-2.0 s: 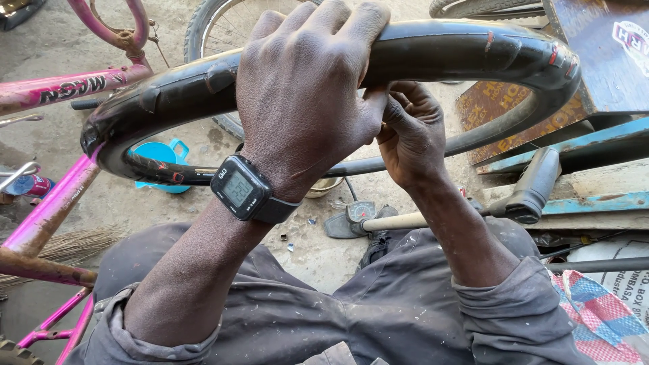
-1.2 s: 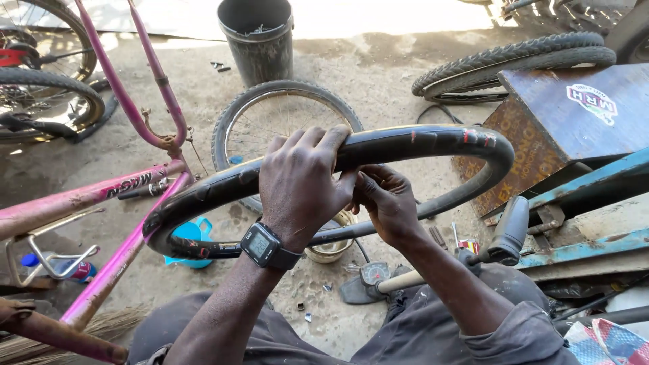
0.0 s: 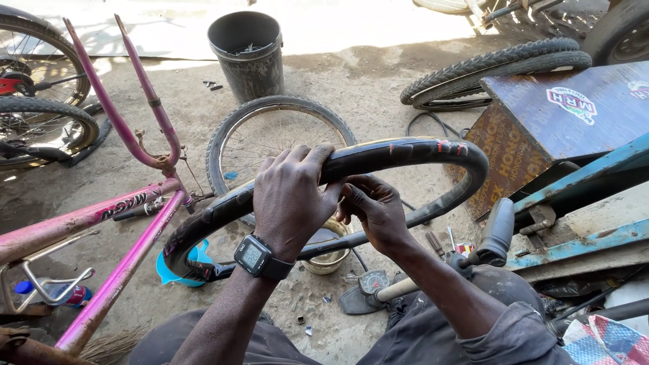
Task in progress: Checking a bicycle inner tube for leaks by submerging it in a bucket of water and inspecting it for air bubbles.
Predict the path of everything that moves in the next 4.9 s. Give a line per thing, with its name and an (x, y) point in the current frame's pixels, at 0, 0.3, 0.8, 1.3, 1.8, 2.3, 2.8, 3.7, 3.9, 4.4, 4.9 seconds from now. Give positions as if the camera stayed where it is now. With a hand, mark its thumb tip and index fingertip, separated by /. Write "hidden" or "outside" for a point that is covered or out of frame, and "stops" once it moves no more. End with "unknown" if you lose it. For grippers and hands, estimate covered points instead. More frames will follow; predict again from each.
black bicycle inner tube: (341, 162) (343, 162) (343, 164) (343, 168) (342, 169) (337, 171) (328, 164) (331, 167) (336, 173) (333, 169) (331, 171)
left hand: (340, 184)/(334, 150) (340, 184)/(334, 150) (342, 184)/(334, 153) (337, 186)/(337, 159) (335, 186)/(338, 160) (346, 195)/(336, 173) (330, 186)/(329, 167) (327, 186)/(334, 166) (336, 192)/(342, 173) (327, 188)/(334, 166) (324, 190)/(332, 171)
right hand: (343, 187)/(338, 182) (345, 186)/(341, 183) (343, 188)/(339, 183) (342, 192)/(337, 187) (344, 192)/(337, 188) (342, 190)/(332, 188) (343, 183)/(339, 178) (345, 179)/(334, 185) (346, 183)/(339, 204) (342, 185)/(330, 201) (346, 186)/(336, 194)

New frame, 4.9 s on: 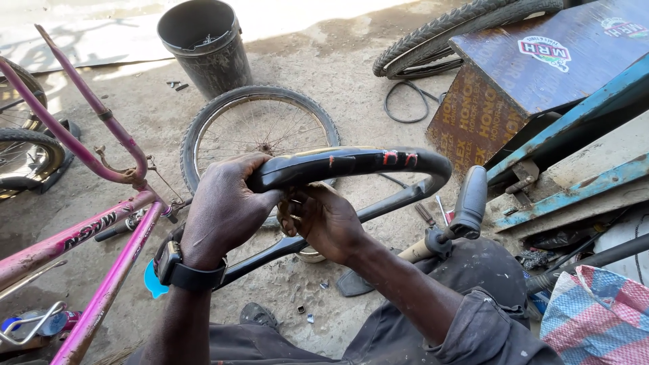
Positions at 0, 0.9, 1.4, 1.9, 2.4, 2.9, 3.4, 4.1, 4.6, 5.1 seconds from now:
black bicycle inner tube: (281, 171) (287, 169) (300, 171) (294, 168) (297, 169) (297, 171) (242, 153) (210, 112) (301, 135) (280, 163)
left hand: (276, 194)/(282, 172) (287, 188)/(288, 165) (293, 192)/(294, 173) (287, 192)/(288, 166) (279, 193)/(287, 170) (283, 196)/(289, 177) (251, 168)/(236, 137) (189, 119)/(158, 92) (290, 123)/(274, 96) (260, 198)/(253, 173)
right hand: (302, 184)/(292, 195) (306, 181)/(299, 194) (309, 178)/(317, 195) (306, 176)/(308, 193) (314, 169)/(315, 199) (310, 182)/(328, 201) (369, 160)/(356, 172) (325, 185)/(327, 146) (295, 211)/(288, 174) (359, 152)/(379, 162)

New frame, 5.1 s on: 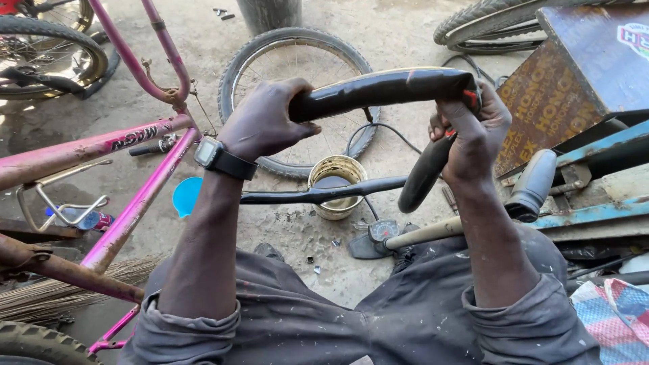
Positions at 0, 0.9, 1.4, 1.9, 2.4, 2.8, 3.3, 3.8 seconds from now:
black bicycle inner tube: (350, 94) (308, 164) (311, 152) (330, 144) (346, 150) (357, 137) outside hidden
left hand: (318, 129)/(315, 102) (270, 125)/(300, 121) (261, 116)/(292, 105) (293, 119)/(299, 110) (328, 114)/(336, 102) (330, 141)/(321, 106) (470, 159)/(460, 87) outside
right hand: (439, 97)/(457, 111) (334, 199)/(334, 179) (333, 173)/(341, 164) (362, 132)/(356, 114) (338, 172)/(351, 122) (369, 150)/(376, 115) (645, 145)/outside unknown

